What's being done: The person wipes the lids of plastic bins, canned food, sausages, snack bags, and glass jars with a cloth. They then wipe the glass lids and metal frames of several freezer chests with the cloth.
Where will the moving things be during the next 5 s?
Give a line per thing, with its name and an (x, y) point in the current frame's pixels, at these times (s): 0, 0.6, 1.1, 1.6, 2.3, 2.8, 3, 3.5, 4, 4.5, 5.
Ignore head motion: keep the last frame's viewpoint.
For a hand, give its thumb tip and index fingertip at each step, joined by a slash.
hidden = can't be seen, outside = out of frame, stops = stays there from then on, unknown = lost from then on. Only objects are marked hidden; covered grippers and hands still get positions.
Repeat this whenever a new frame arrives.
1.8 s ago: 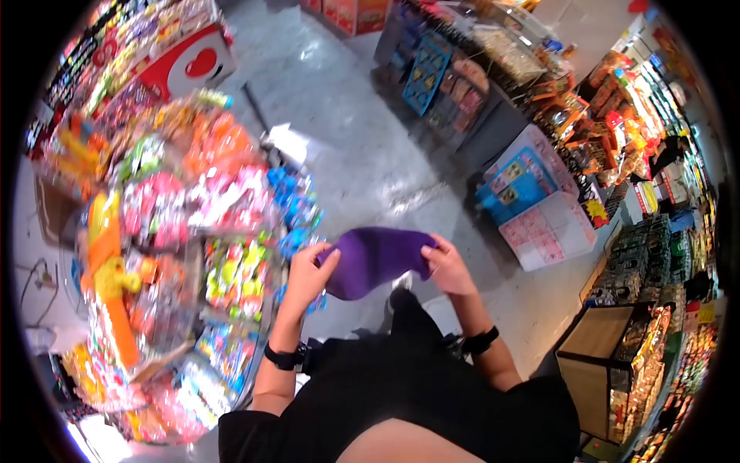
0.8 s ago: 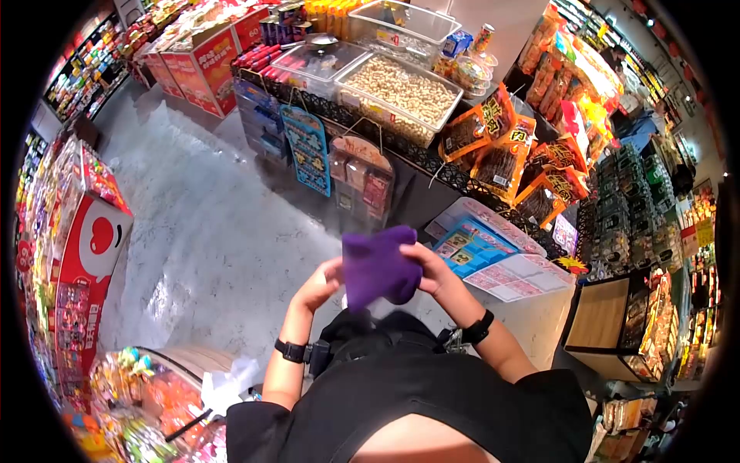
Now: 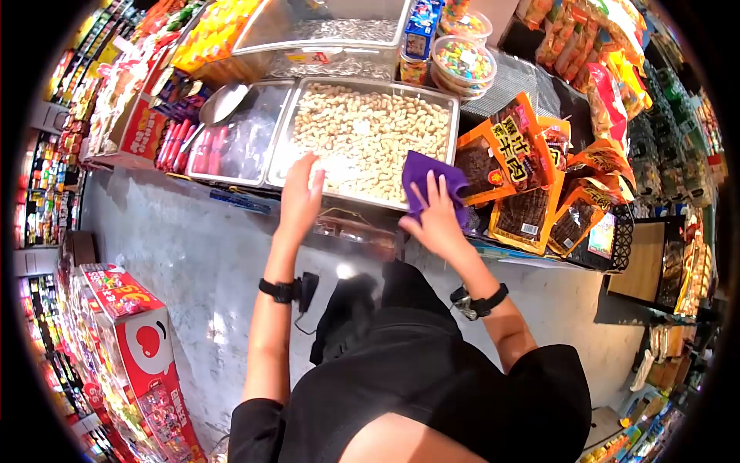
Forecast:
purple cloth: (434, 188) (427, 126) (413, 165) (309, 151) (312, 134) (255, 155) (240, 153) (264, 115) (212, 144) (230, 154) (215, 157)
left hand: (322, 173)/(315, 157) (322, 154)/(314, 132) (305, 151)/(302, 137) (258, 160)/(254, 145) (257, 162)/(251, 148) (231, 174)/(230, 163) (209, 175)/(206, 163) (215, 178)/(216, 165) (213, 175)/(205, 160) (194, 167)/(195, 154) (187, 164)/(195, 155)
right hand: (403, 222)/(415, 186) (398, 140)/(404, 114) (403, 194)/(392, 171) (301, 185)/(287, 169) (297, 168)/(289, 142) (242, 179)/(245, 157) (226, 173)/(230, 150) (249, 131)/(258, 109) (208, 173)/(201, 161) (234, 179)/(221, 173) (218, 180)/(207, 169)

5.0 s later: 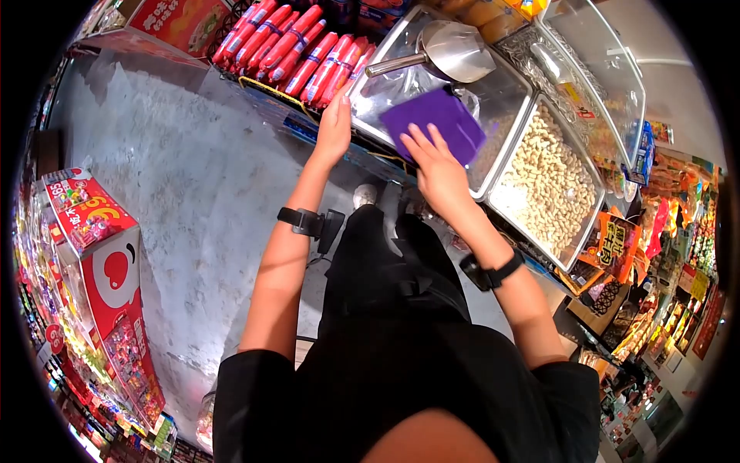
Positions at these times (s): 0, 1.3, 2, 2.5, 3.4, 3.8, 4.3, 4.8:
purple cloth: (432, 127) (616, 198) (635, 93) (623, 112) (585, 163) (551, 194) (551, 213) (564, 238)
left hand: (344, 96)/(353, 83) (596, 115)/(614, 94) (588, 89)/(592, 65) (595, 90)/(594, 56) (570, 174)/(582, 164) (522, 209)/(544, 184) (527, 239)/(547, 209) (536, 251)/(560, 234)
right hand: (424, 165)/(407, 136) (641, 214)/(639, 193) (621, 82)/(625, 71) (610, 118)/(613, 95) (571, 186)/(577, 165) (516, 228)/(542, 196) (519, 247)/(538, 222) (545, 261)/(554, 241)

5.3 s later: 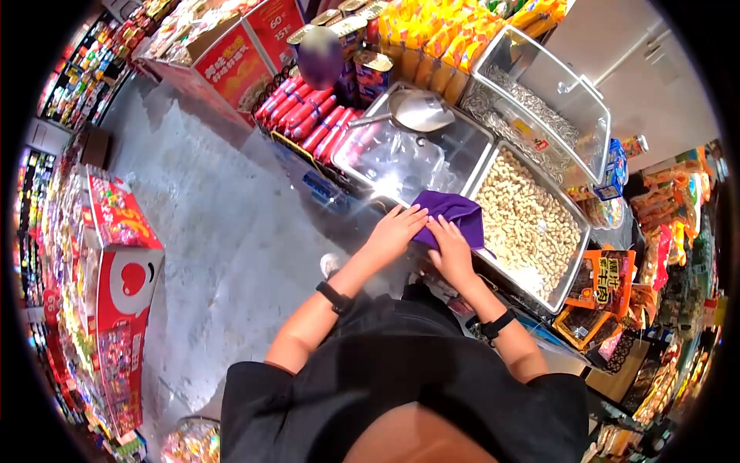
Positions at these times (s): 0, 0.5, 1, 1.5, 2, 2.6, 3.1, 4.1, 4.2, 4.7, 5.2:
purple cloth: (449, 220) (351, 177) (337, 158) (371, 166) (285, 76) (304, 110) (286, 104) (281, 97) (275, 95) (305, 109) (309, 95)
blue luncheon meat can: hidden (349, 38) (349, 38) (347, 33) (297, 82) (295, 89) (304, 91) (278, 83) (268, 82) (265, 97) (273, 91)
left hand: (407, 234)/(428, 217) (313, 194)/(327, 179) (295, 82)/(288, 61) (346, 42)/(339, 26) (295, 78)/(308, 69) (250, 33)/(293, 44) (257, 110)/(307, 50) (232, 78)/(282, 49) (218, 73)/(279, 29) (251, 61)/(294, 40) (251, 78)/(297, 59)
right hand: (433, 251)/(431, 222) (344, 200)/(337, 174) (364, 151)/(353, 143) (396, 185)/(388, 164) (269, 90)/(294, 58) (267, 111)/(320, 94) (245, 115)/(295, 83) (241, 115)/(292, 68) (235, 126)/(281, 68) (251, 123)/(284, 89) (276, 119)/(296, 77)

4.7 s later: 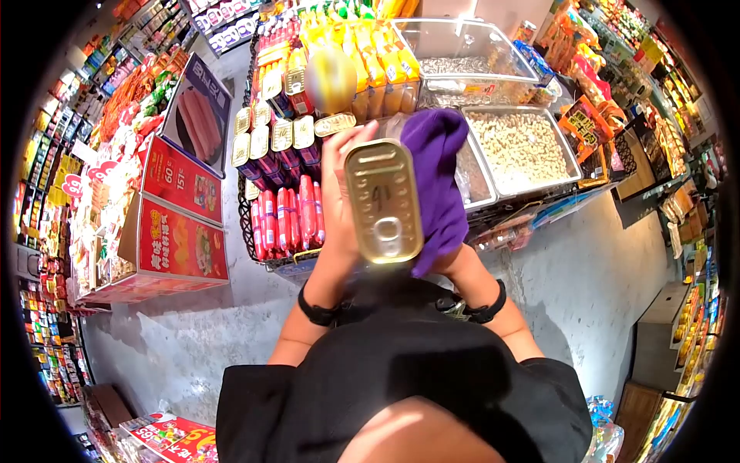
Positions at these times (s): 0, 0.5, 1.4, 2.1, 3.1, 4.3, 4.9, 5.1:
purple cloth: (437, 183) (399, 175) (297, 136) (313, 154) (463, 188) (411, 210) (469, 203) (458, 203)
blue luncheon meat can: (384, 201) (358, 198) (283, 130) (283, 123) (268, 123) stops
left hand: (366, 169)/(367, 127) (344, 196)/(349, 152) (263, 129)/(261, 120) (259, 117)/(261, 110) (423, 217)/(436, 186) (384, 244)/(387, 217) (451, 227)/(457, 203) (437, 230)/(440, 206)
right hand: (384, 237)/(378, 185) (371, 222)/(369, 168) (282, 156)/(285, 145) (305, 159)/(312, 151) (450, 207)/(450, 191) (412, 236)/(391, 216) (473, 225)/(462, 206) (455, 223)/(446, 206)

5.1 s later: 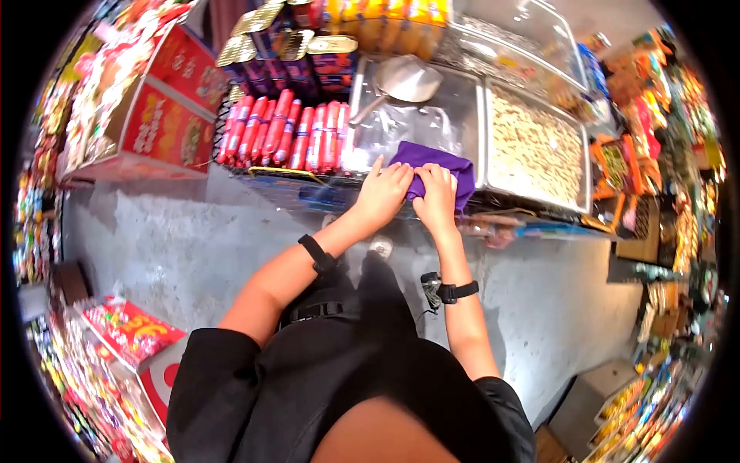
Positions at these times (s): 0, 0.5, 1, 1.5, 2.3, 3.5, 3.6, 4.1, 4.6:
purple cloth: (434, 172) (372, 173) (178, 215) (128, 205) (84, 211) (97, 129) (96, 129) stops
left hand: (399, 192)/(412, 168) (341, 200)/(348, 176) (171, 216)/(171, 204) (123, 207)/(126, 202) (80, 210)/(83, 208) (101, 131)/(99, 125) (101, 131)/(100, 126) (100, 137)/(99, 128) (96, 142)/(99, 135)
right hand: (421, 193)/(418, 170) (358, 197)/(355, 175) (174, 208)/(181, 209) (125, 200)/(133, 201) (82, 211)/(88, 210) (96, 120)/(100, 119) (95, 123)/(99, 121) stops

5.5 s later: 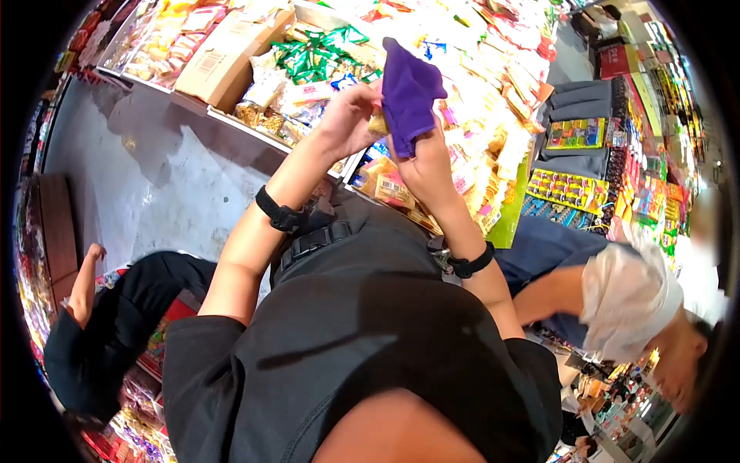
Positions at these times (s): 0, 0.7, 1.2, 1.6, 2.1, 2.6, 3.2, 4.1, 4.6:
purple cloth: (409, 95) (398, 158) (409, 162) (421, 215) (478, 253) (540, 336) (575, 299) (645, 211) (631, 222)
yellow snack packet with pink label: (379, 119) (400, 103) (418, 109) (418, 147) (435, 163) hidden hidden hidden hidden
left hand: (379, 91)/(407, 82) (400, 67)/(406, 70) (422, 123)/(423, 79) (415, 154)/(420, 124) (434, 162)/(437, 129) (556, 309)/(560, 301) (575, 253)/(573, 249) (632, 179)/(629, 179) (632, 201)/(631, 203)
right hand: (391, 142)/(395, 111) (439, 111)/(411, 96) (409, 138)/(414, 134) (432, 202)/(435, 194) (493, 255)/(493, 241) (548, 338)/(548, 329) (583, 302)/(583, 295) (646, 214)/(645, 210) (634, 228)/(631, 228)

